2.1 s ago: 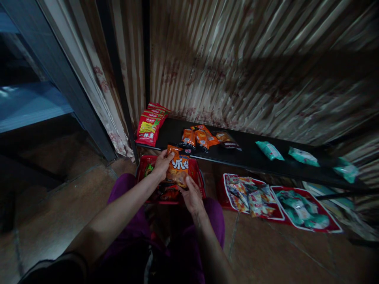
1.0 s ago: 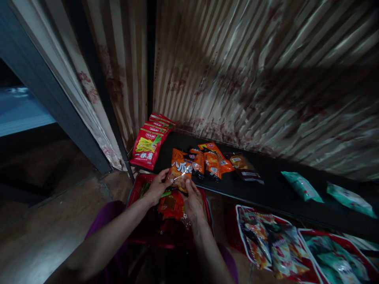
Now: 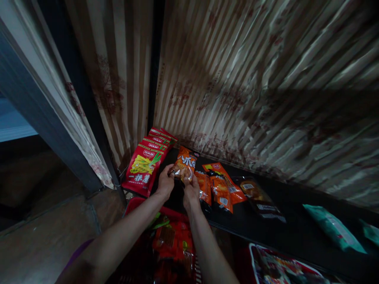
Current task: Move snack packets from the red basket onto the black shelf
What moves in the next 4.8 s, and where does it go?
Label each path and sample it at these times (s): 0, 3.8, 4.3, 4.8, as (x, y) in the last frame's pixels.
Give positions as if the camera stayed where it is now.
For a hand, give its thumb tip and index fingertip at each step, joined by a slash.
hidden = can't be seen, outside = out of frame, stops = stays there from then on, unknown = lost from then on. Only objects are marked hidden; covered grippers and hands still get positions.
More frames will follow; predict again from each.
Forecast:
orange and black snack packet: (184, 165) (181, 149) stops
left hand: (173, 175)/(175, 165) (152, 149)/(148, 142) (150, 155)/(146, 147) (152, 155)/(149, 147)

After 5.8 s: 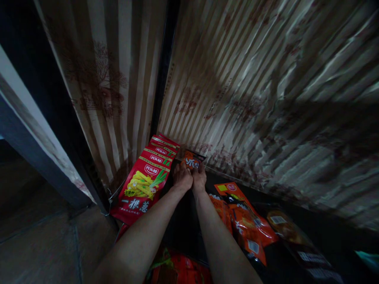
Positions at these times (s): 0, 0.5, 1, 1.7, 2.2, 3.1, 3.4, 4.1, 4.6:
orange and black snack packet: (191, 163) (186, 162) (186, 161) (181, 167) stops
orange and black snack packet: (221, 211) (221, 211) (221, 211) (219, 219) outside hidden hidden hidden hidden
left hand: (187, 169)/(183, 163) (185, 167)/(178, 160) (183, 166)/(179, 160) (204, 209)/(200, 203) outside/(205, 255) unknown

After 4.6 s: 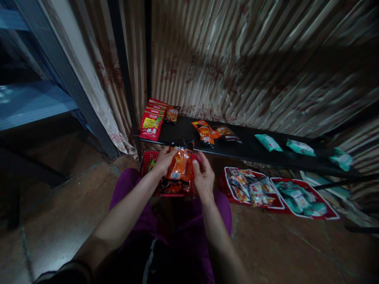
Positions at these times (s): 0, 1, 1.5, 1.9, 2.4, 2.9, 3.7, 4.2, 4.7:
orange and black snack packet: (180, 164) (181, 158) (181, 161) (181, 160) (191, 160) (185, 166) (183, 173) (187, 169) (183, 160)
left hand: (180, 147)/(178, 149) (175, 141)/(177, 144) (180, 147)/(177, 147) unknown
right hand: (194, 161)/(197, 152) (191, 170)/(192, 162) (191, 173)/(194, 161) (173, 180)/(185, 161) (193, 171)/(201, 161) (192, 178)/(191, 166) (199, 154)/(201, 163) (203, 154)/(203, 157) (194, 162)/(191, 160)

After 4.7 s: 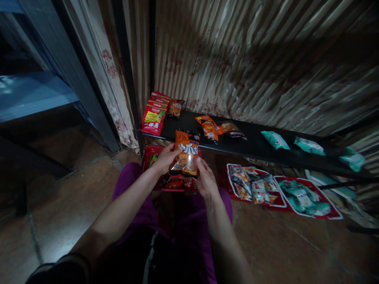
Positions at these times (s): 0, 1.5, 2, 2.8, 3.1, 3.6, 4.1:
orange and black snack packet: (185, 155) (184, 151) (183, 154) (186, 149) (183, 141) (181, 125) (180, 109)
left hand: (185, 148)/(183, 146) (183, 144)/(181, 145) (181, 148)/(182, 145) (182, 152)/(179, 144) (180, 142)/(178, 137) (176, 127)/(174, 123) (175, 114)/(174, 108)
right hand: (197, 158)/(195, 156) (186, 169)/(189, 161) (198, 157)/(199, 151) (195, 142)/(194, 144) (190, 141)/(190, 141) (182, 130)/(184, 128) (179, 113)/(186, 112)

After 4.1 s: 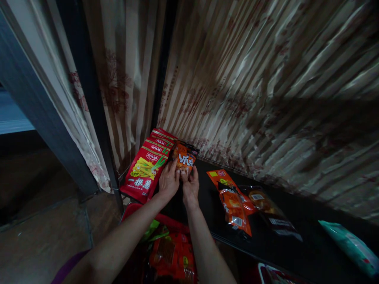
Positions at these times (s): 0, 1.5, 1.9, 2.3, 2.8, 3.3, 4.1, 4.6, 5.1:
orange and black snack packet: (185, 163) (181, 160) stops
right hand: (184, 171)/(193, 166) (186, 159)/(192, 156) (185, 158)/(185, 157) (186, 157)/(187, 157) (186, 157)/(186, 156) (186, 158)/(185, 157) (178, 155)/(179, 149) (179, 154)/(181, 148) unknown

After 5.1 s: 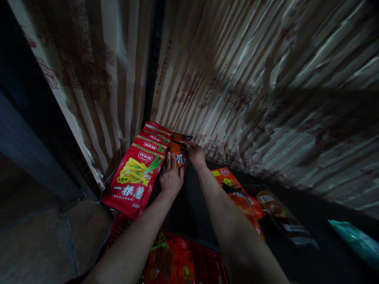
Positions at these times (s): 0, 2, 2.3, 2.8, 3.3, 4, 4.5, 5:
orange and black snack packet: (179, 157) (174, 163) stops
orange and black snack packet: (244, 209) (252, 228) outside hidden hidden hidden hidden hidden
left hand: (180, 168)/(174, 155) (256, 254)/(239, 224) outside unknown

